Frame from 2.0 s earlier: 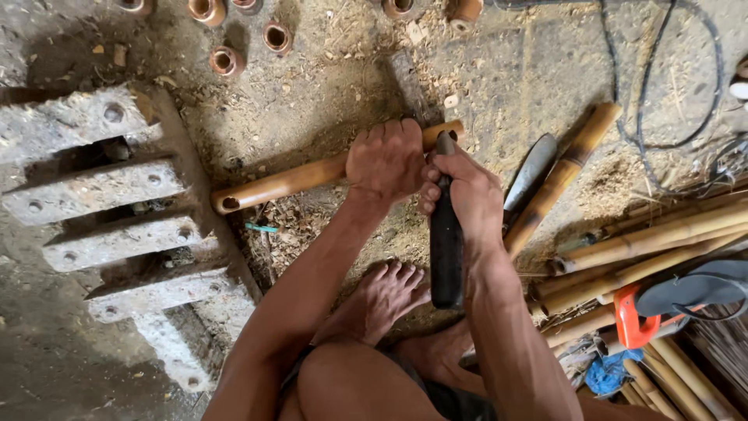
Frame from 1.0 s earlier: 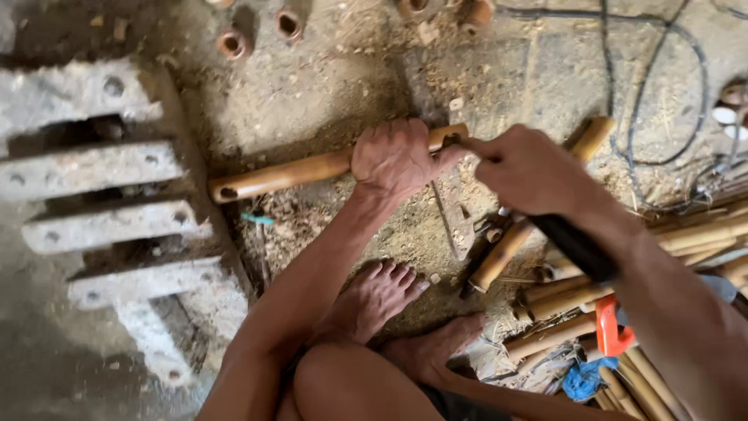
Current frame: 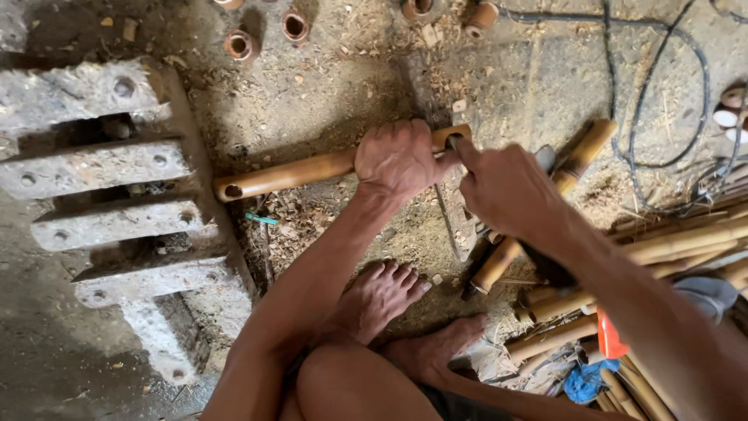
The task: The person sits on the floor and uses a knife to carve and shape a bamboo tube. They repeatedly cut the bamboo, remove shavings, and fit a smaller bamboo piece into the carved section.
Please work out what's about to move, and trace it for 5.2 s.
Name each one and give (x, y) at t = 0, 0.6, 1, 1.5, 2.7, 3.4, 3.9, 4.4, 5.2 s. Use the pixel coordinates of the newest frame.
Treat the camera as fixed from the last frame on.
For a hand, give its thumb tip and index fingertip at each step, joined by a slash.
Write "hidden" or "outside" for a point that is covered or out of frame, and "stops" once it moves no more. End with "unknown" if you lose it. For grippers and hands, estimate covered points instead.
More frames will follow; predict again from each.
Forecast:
dark-handled carving knife: (514, 216) (498, 225) (485, 222) (493, 225) (503, 222) (525, 212) (456, 228) (499, 224) (507, 223)
right hand: (459, 181)/(453, 162) (454, 176)/(452, 145) (450, 177)/(447, 149) (470, 177)/(461, 146) (471, 177)/(462, 154) (469, 183)/(467, 163) (458, 185)/(460, 156) (477, 175)/(459, 178) (474, 171)/(461, 181)

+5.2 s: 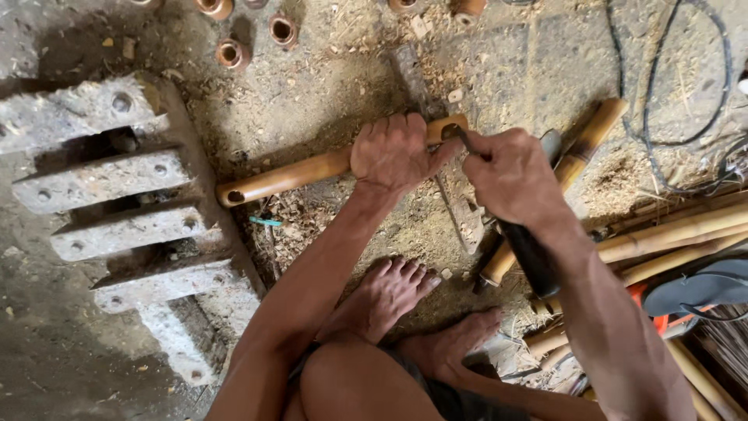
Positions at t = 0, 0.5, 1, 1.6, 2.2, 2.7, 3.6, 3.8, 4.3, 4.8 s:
bamboo tube with carved holes: (342, 160) (342, 163) (342, 157) (342, 159) (341, 161) (341, 159) (346, 157) (347, 159) (348, 163) (389, 152)
dark-handled carving knife: (505, 214) (478, 223) (461, 220) (463, 219) (527, 202) (530, 151) (505, 82) stops
small orange-brown bamboo piece: (469, 7) (469, 7) (469, 7) (469, 7) (469, 7) (469, 7) (529, 55) (551, 92) (462, 3) (462, 3)
small dark bamboo plug with pale end: hidden hidden hidden hidden (503, 225) (503, 225) (503, 225) (503, 225) (505, 191) (509, 136)
left hand: (463, 145)/(412, 138) (458, 143)/(412, 139) (457, 147)/(412, 139) (459, 147)/(412, 140) (459, 147)/(412, 141) (463, 144)/(407, 155) (462, 141)/(409, 149) (462, 142)/(410, 151) (459, 156)/(411, 144) (466, 111)/(435, 97)
right hand: (467, 163)/(456, 174) (464, 170)/(452, 154) (460, 170)/(460, 147) (461, 173)/(457, 147) (463, 164)/(467, 164) (505, 104)/(509, 77) (542, 49)/(530, 38) (563, 84)/(554, 78) (511, 228)/(505, 227) (513, 131)/(516, 114)

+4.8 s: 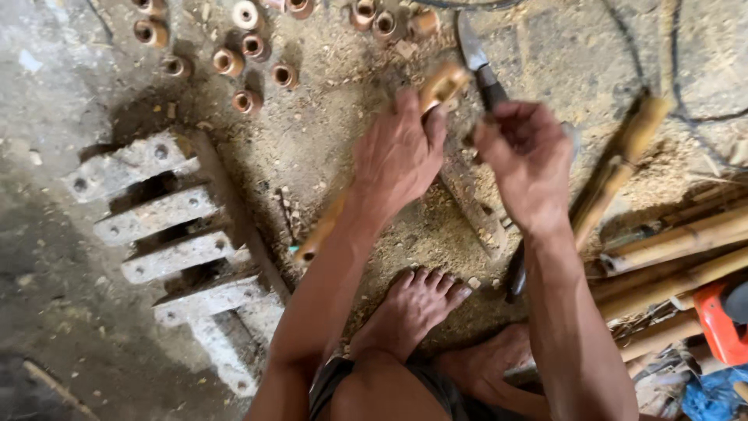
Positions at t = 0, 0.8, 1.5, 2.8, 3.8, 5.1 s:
bamboo tube with carved holes: (380, 166) (401, 180) (405, 190) (425, 212) (419, 198) (414, 204)
small dark bamboo plug with pale end: (482, 134) (474, 108) (472, 111) (437, 114) (477, 132) (472, 140)
left hand: (443, 118)/(417, 110) (453, 136)/(430, 91) (451, 136)/(439, 102) (438, 144)/(458, 143) (457, 152)/(447, 119) (450, 164)/(442, 128)
right hand: (480, 130)/(486, 113) (476, 118)/(486, 104) (475, 118)/(486, 106) (501, 152)/(491, 125) (469, 152)/(493, 126) (472, 157)/(488, 137)

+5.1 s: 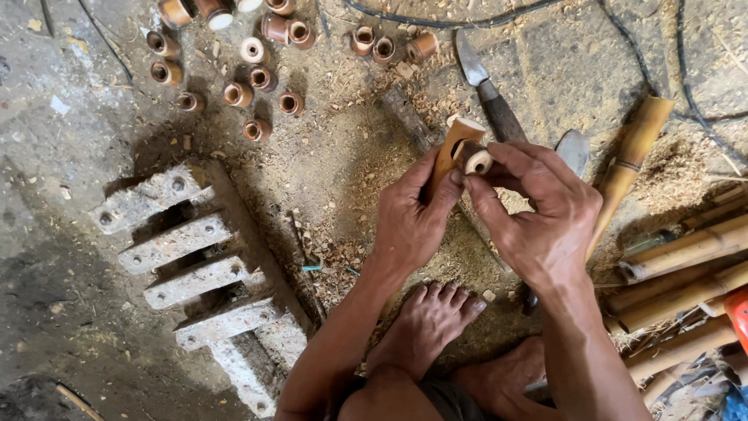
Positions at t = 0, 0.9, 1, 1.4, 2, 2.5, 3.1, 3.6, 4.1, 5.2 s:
bamboo tube with carved holes: (421, 222) (421, 220) (421, 221) (419, 222) (410, 222) (410, 230) (410, 224) (409, 224) (411, 225) (400, 214)
small dark bamboo plug with pale end: (473, 159) (472, 160) (473, 159) (470, 157) (484, 158) (469, 152) (468, 151) (467, 154) (469, 154) (489, 170)
left hand: (454, 182)/(445, 146) (454, 179)/(436, 145) (454, 179)/(436, 143) (455, 178)/(445, 143) (444, 174)/(430, 138) (451, 179)/(440, 156) (449, 170)/(434, 148) (448, 170)/(439, 160) (450, 172)/(441, 166) (423, 151)/(423, 143)
right hand: (474, 176)/(489, 156) (474, 181)/(491, 157) (473, 180)/(492, 156) (469, 179)/(488, 153) (481, 178)/(496, 149) (478, 173)/(489, 149) (471, 163)/(485, 139) (470, 167)/(485, 145) (469, 167)/(486, 144) (487, 175)/(505, 157)

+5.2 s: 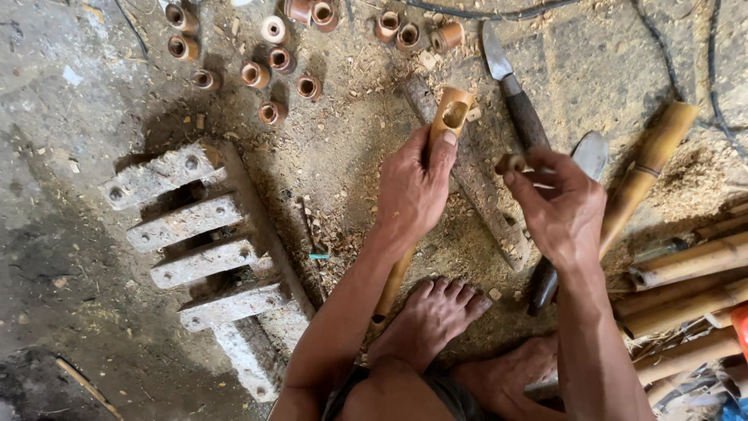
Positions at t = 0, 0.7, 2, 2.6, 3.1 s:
bamboo tube with carved holes: (417, 206) (400, 230) (387, 255) (386, 254) (392, 248)
dark-handled carving knife: (514, 94) (512, 90) (467, 216) (454, 216) (467, 210)
small dark bamboo plug with pale end: (511, 166) hidden (506, 151) stops
left hand: (446, 142)/(444, 135) (446, 153)/(428, 158) (434, 181)/(413, 189) (433, 180)/(409, 187) (428, 174)/(412, 181)
right hand: (510, 171)/(529, 154) (511, 110)/(506, 73) (438, 192)/(442, 209) (437, 189)/(430, 206) (444, 186)/(442, 202)

